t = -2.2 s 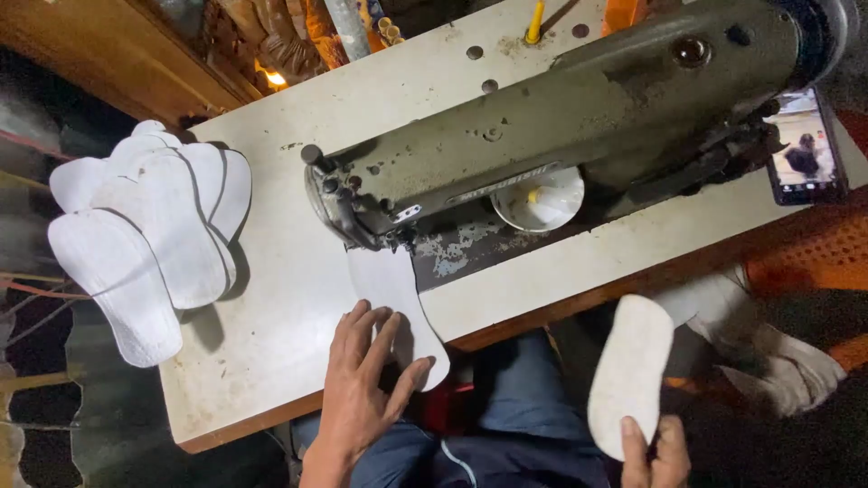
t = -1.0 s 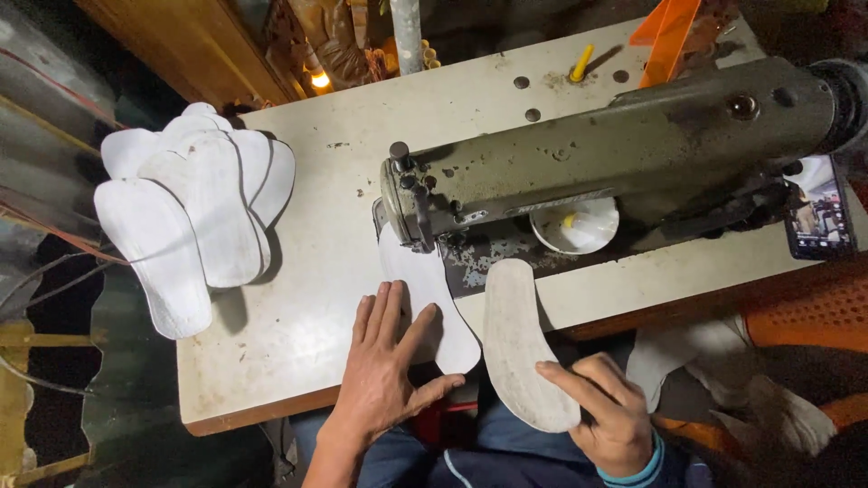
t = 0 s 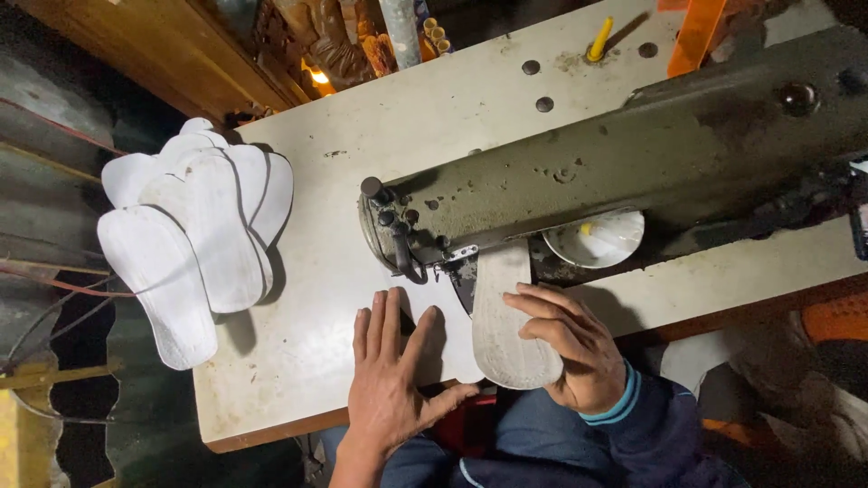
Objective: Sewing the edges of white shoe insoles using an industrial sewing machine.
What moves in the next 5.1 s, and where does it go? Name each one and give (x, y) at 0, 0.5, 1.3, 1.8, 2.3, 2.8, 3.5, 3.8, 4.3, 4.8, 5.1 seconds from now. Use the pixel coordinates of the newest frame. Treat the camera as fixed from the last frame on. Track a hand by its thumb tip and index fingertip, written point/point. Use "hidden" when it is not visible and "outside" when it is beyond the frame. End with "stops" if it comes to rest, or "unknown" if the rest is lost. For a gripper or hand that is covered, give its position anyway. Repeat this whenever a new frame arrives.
white shoe insole: (423, 301) (417, 294) (411, 298) (401, 283) (399, 272) (402, 260) (403, 249) (401, 244) (398, 236) (402, 227) (403, 221)
off-white shoe insole: (509, 306) (489, 316) (490, 337) (581, 312) (565, 312) (506, 344) (482, 416) (469, 419) (453, 413) (450, 402) (444, 395)
left hand: (478, 391)/(431, 306) (461, 375)/(426, 304) (442, 368)/(414, 308) (434, 358)/(408, 299) (431, 347)/(387, 278) (425, 336)/(383, 264) (416, 325)/(398, 265) (413, 321)/(396, 268) (408, 311)/(395, 266) (405, 298)/(396, 255) (404, 293)/(391, 250)
right hand: (545, 384)/(525, 336) (510, 321)/(491, 310) (526, 380)/(494, 328) (554, 322)/(555, 300) (547, 327)/(541, 311) (541, 368)/(507, 326) (488, 416)/(474, 399) (473, 407)/(457, 397) (472, 393)/(449, 379) (485, 383)/(449, 365) (462, 391)/(443, 353)

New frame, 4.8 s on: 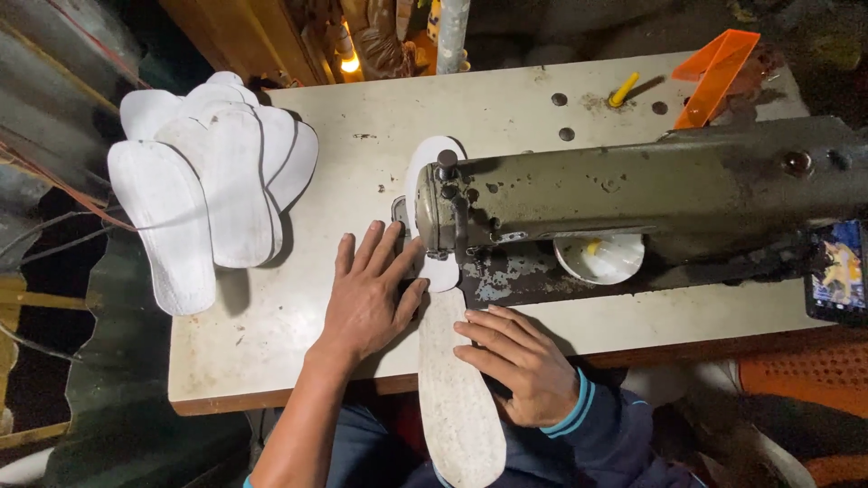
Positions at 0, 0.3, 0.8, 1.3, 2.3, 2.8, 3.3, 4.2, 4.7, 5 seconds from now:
white shoe insole: (431, 214) (435, 211) (433, 205) (430, 197) (421, 184) (416, 179) (401, 165) (378, 154) (330, 193) (193, 150)
off-white shoe insole: (454, 386) (451, 378) (446, 372) (445, 364) (439, 350) (439, 344) (442, 335) (442, 327) (438, 321) (440, 317)
left hand: (421, 283)/(419, 240) (422, 277)/(416, 234) (418, 276)/(418, 237) (415, 272)/(417, 238) (410, 259)/(415, 228) (411, 252)/(414, 224) (403, 237)/(395, 210) (363, 202)/(374, 186) (324, 253)/(336, 252) (202, 200)/(191, 209)
right hand: (491, 372)/(457, 351) (471, 375)/(453, 339) (467, 364)/(450, 331) (470, 360)/(449, 326) (463, 368)/(449, 314) (464, 372)/(451, 314) (465, 370)/(453, 312) (471, 375)/(454, 319) (472, 379)/(453, 324) (465, 381)/(454, 326)

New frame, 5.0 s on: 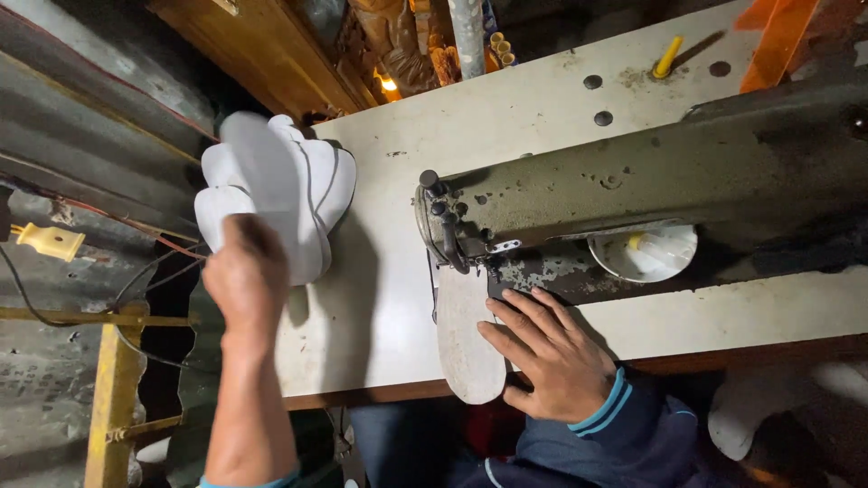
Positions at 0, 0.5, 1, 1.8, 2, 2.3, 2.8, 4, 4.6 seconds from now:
white shoe insole: (260, 183) (252, 226) stops
off-white shoe insole: (468, 319) (473, 307) (466, 300) (470, 292) (470, 289) (469, 289) (471, 284) (464, 262) (467, 259)
left hand: (257, 227)/(250, 235) (436, 345)/(421, 293) (479, 383)/(459, 318) (471, 368)/(458, 321) (467, 366)/(457, 322) (466, 365)/(455, 320) (465, 360)/(453, 314) (464, 338)/(453, 282) (459, 331)/(451, 275)
right hand: (498, 381)/(479, 326) (485, 402)/(484, 321) (481, 390)/(481, 310) (495, 371)/(497, 315) (499, 371)/(497, 313) (500, 372)/(499, 317) (498, 371)/(495, 317) (488, 366)/(500, 299) (469, 346)/(493, 292)

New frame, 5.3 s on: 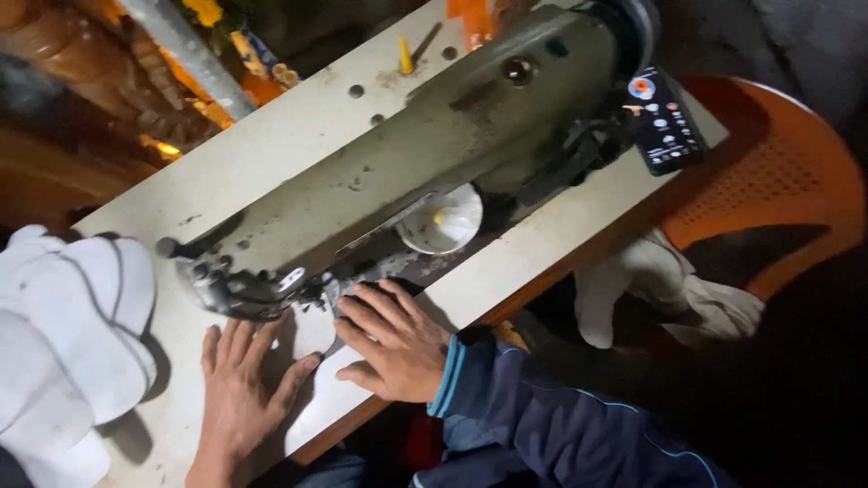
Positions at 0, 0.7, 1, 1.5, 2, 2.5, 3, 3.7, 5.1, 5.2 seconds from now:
off-white shoe insole: (301, 291) (285, 274) (285, 270) (276, 268) (269, 268) (265, 268) (253, 274) (231, 298) (240, 354) (244, 363)
left hand: (314, 363)/(284, 321) (310, 357)/(278, 322) (309, 353)/(279, 325) (311, 347)/(278, 314) (315, 348)/(275, 305) (309, 343)/(268, 300) (311, 341)/(267, 323) (300, 343)/(260, 317) (296, 387)/(255, 364) (287, 393)/(240, 362)
right hand: (337, 378)/(336, 321) (334, 382)/(329, 319) (335, 385)/(330, 317) (332, 390)/(327, 321) (331, 390)/(327, 320) (328, 389)/(327, 319) (319, 379)/(325, 317) (318, 378)/(323, 316) stops

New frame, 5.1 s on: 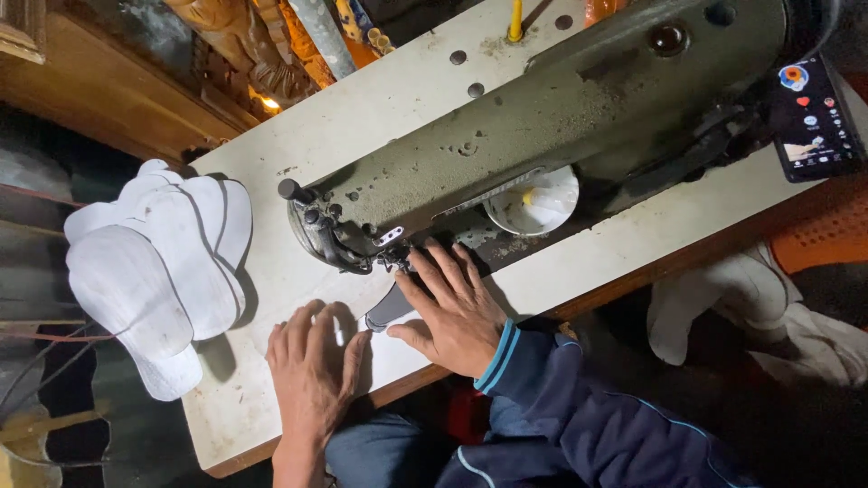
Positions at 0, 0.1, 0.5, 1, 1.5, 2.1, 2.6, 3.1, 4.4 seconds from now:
off-white shoe insole: (320, 298) (323, 307) (343, 314) (360, 325) (370, 333) (370, 331) (373, 329) (373, 325) (371, 314)
left hand: (365, 339)/(331, 310) (356, 342)/(318, 306) (354, 358)/(325, 334) (351, 382)/(329, 375) (373, 404)/(347, 391) (372, 410)/(352, 396) (377, 414)/(356, 396) (377, 410)/(358, 392) (379, 397)/(365, 381)
right hand: (390, 333)/(397, 272) (389, 333)/(398, 271) (389, 331)/(398, 270) (393, 328)/(402, 271) (396, 323)/(402, 274) (398, 323)/(402, 276) (397, 320)/(399, 277) (402, 314)/(400, 280) (403, 308)/(398, 282)

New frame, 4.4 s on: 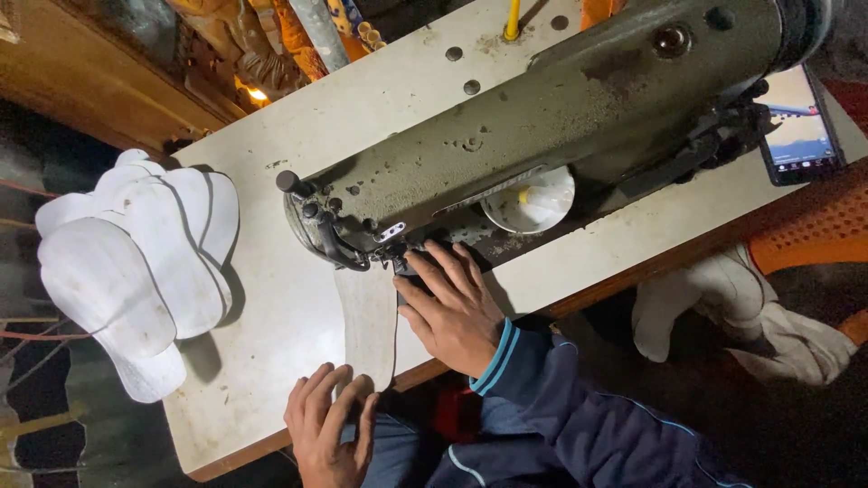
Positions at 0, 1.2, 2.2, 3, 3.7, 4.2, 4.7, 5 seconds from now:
off-white shoe insole: (368, 313) (371, 302) (373, 295) (374, 284) (374, 276) (373, 270) (368, 263) (368, 259)
left hand: (375, 398)/(361, 382) (390, 385)/(375, 371) (400, 375)/(380, 357) (404, 364)/(380, 340) (405, 353)/(381, 327) (405, 343)/(379, 314) (404, 333)/(376, 301) (403, 331)/(368, 292)
right hand: (402, 308)/(396, 280) (402, 308)/(398, 280) (405, 303)/(398, 279) (417, 299)/(400, 276) (419, 297)/(403, 276) stops

